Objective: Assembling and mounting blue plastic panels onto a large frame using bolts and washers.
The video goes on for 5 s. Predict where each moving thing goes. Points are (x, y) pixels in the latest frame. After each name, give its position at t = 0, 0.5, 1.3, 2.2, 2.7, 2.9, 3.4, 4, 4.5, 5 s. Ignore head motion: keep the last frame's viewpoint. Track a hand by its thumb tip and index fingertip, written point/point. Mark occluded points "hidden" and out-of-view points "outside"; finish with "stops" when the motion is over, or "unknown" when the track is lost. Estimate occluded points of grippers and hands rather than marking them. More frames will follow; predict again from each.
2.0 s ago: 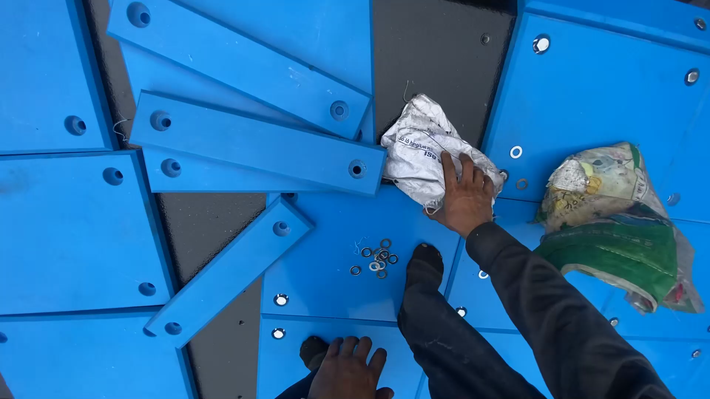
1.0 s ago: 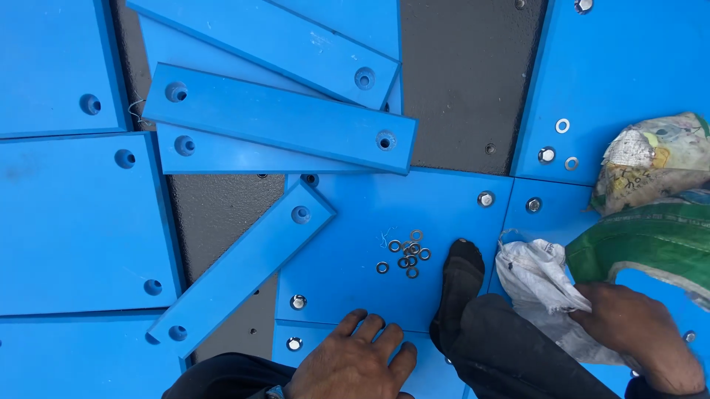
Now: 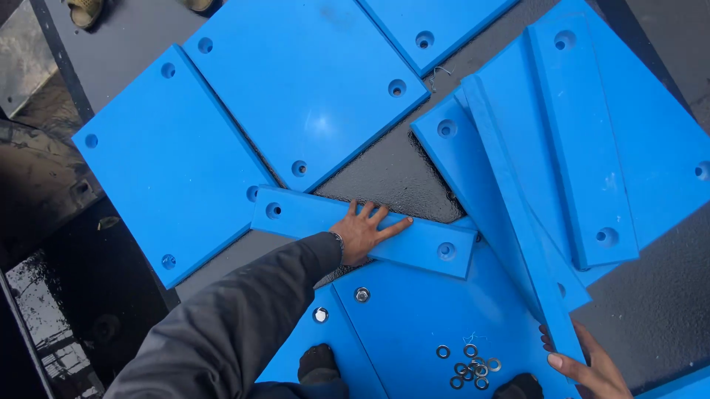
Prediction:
narrow blue plastic strip: (519, 216) (397, 115) (164, 114) stops
narrow blue plastic strip: (361, 232) (290, 140) (126, 128) stops
narrow blue plastic strip: (585, 139) (585, 139) (437, 71) (334, 48) (216, 48) stops
narrow blue plastic strip: (494, 211) (494, 211) (373, 140) (255, 70) (177, 70) stops
square blue plastic panel: (627, 139) (627, 139) (627, 139) (627, 139) (416, 89) (434, 87) (465, 101) (530, 143) (516, 144) (513, 142)
left hand: (366, 261)/(407, 227) (296, 173)/(334, 151) (341, 182)/(370, 160) (265, 118)/(289, 102) (329, 124)/(328, 102) (348, 119)/(337, 88) (371, 128)/(374, 110) (392, 123)/(387, 102) (392, 136)/(386, 114) (391, 136)/(385, 114)
right hand: (550, 352)/(566, 329) (419, 205)/(441, 194) (449, 168)/(501, 129) (332, 113)/(364, 99) (438, 210)/(453, 196) (431, 211)/(446, 196) (477, 226)/(491, 218) (517, 264)/(534, 255) (501, 273)/(522, 264) (505, 271)/(525, 260)

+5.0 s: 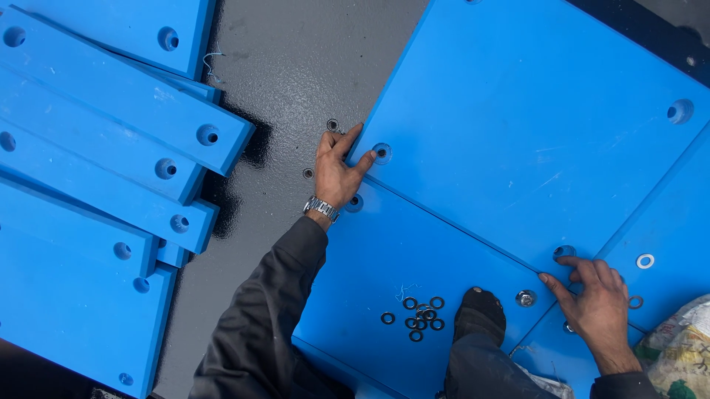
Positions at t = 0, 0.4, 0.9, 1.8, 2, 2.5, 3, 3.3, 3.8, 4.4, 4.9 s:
white woven sack: (547, 385) (547, 385) (547, 385) (547, 385) (547, 385) (547, 385) (547, 385) (547, 385) (547, 385) (547, 385) (544, 356)
square blue plastic panel: (524, 124) (525, 132) (537, 147) (551, 160) (543, 156) (550, 186) (532, 172) (525, 157) (471, 113) (491, 108) (576, 173)
left hand: (375, 156)/(360, 128) (372, 154)/(360, 127) (351, 175)/(328, 159) (347, 179)/(327, 160) (349, 177)/(329, 158) (382, 189)/(365, 164) (378, 186)/(360, 163) (372, 184)/(353, 161) (328, 182)/(296, 167) (314, 177)/(287, 157) (330, 187)/(312, 176)
right hand: (541, 283)/(560, 265) (535, 283)/(553, 265) (529, 280)/(545, 265) (533, 278)/(547, 264) (532, 279)/(547, 266) (534, 324)/(550, 315) (532, 319)/(549, 310) (533, 306)/(550, 297) (524, 259)/(541, 245) outside (565, 374)/(566, 354)

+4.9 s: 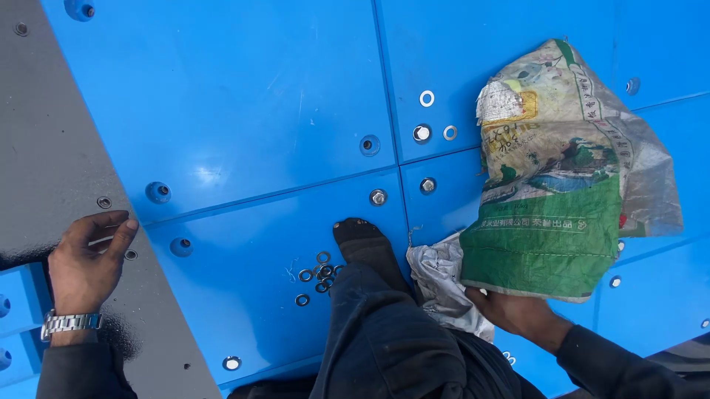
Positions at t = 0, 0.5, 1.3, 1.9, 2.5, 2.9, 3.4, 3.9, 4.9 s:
white woven sack: (444, 284) (455, 304) (417, 243) (326, 208) (324, 239) (302, 258) (327, 206) (297, 172) (294, 227)
left hand: (136, 222)/(121, 221) (234, 216)/(226, 205) (407, 289)/(397, 249) (300, 192)/(292, 170) (343, 301)/(361, 274) (358, 322)/(378, 306) (344, 226)/(337, 202) (286, 183)/(271, 181) (232, 181)/(229, 157)
right hand: (470, 291)/(466, 272) (459, 314)/(467, 328) (417, 189)/(410, 190) (366, 273)/(361, 240) (378, 208)/(374, 194) (432, 223)/(449, 229) (457, 159)/(444, 184) (320, 227)/(336, 198) (365, 219)/(369, 208)

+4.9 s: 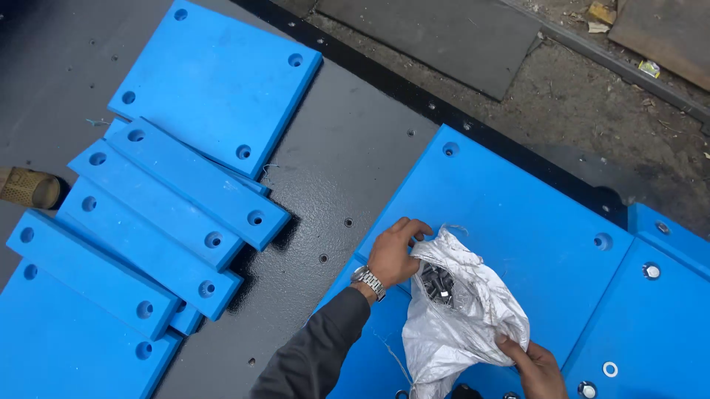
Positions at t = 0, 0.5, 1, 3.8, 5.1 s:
white woven sack: (457, 316) (442, 322) (445, 324) (448, 344) (554, 372)
left hand: (416, 258)/(424, 241) (430, 279)/(437, 260) (428, 272)/(426, 259) (483, 355)/(470, 344) outside
right hand: (498, 339)/(497, 331) (452, 312)/(470, 304) unknown

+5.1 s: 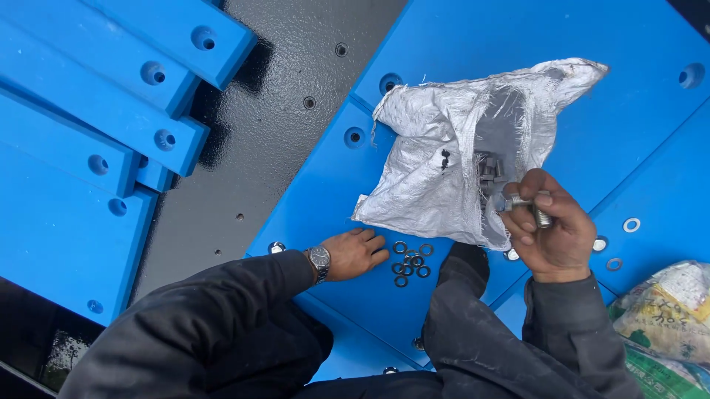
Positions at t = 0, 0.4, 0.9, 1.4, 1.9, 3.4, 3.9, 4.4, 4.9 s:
silver hex bolt: (515, 203) (530, 191) (587, 146) (445, 221) (384, 214) (408, 186) (411, 184) (352, 155) hidden
bunch of silver hex bolts: (543, 215) (568, 201) (605, 182) (468, 210) (409, 200) (382, 244) (383, 244) (335, 228) (313, 228)
left hand: (374, 261)/(381, 253) (364, 268)/(370, 254) (289, 196)/(294, 187) (331, 182)/(328, 177) (337, 182)/(334, 176) (388, 219)/(396, 233) (389, 221)/(396, 233) (336, 202)/(348, 211) (311, 204)/(325, 211)
right hand: (546, 197)/(532, 194) (541, 204)/(560, 204) (580, 148)/(568, 144) (435, 225)/(439, 215) (376, 217)/(385, 210) (415, 198)/(418, 187) (416, 193)/(421, 185) (352, 158)/(370, 151) (322, 156)/(335, 142)

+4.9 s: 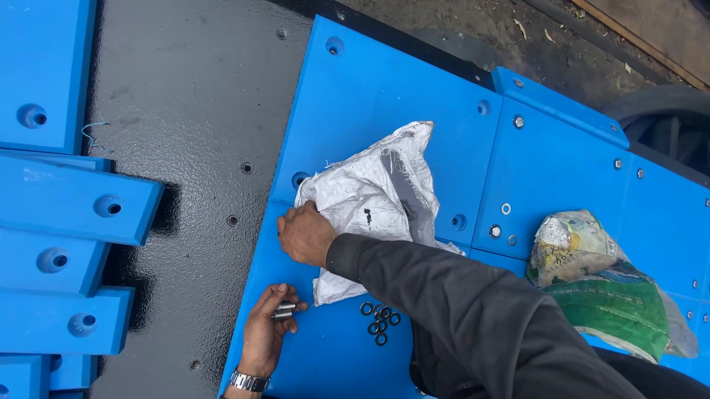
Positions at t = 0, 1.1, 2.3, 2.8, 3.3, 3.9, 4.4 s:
white woven sack: (372, 205) (372, 205) (372, 205) (372, 205) (368, 241) (369, 304) (363, 308)
silver hex bolt: hidden hidden (309, 244) (292, 243) stops
bunch of silver hex bolts: (284, 310) (286, 308) (292, 315) (289, 317) (283, 314) (268, 270) (263, 299)
left hand: (281, 286)/(293, 291) (284, 283)/(296, 289) (294, 291)/(305, 296) (294, 296)/(304, 303) (284, 290)/(294, 296) (267, 268)/(274, 255) (258, 296)/(270, 295)
right hand: (284, 239)/(295, 224) (293, 242)/(298, 226) (324, 249)/(331, 235) (309, 247)/(313, 236) (300, 219)/(303, 199) (340, 299)/(354, 272) (341, 208)/(322, 195)

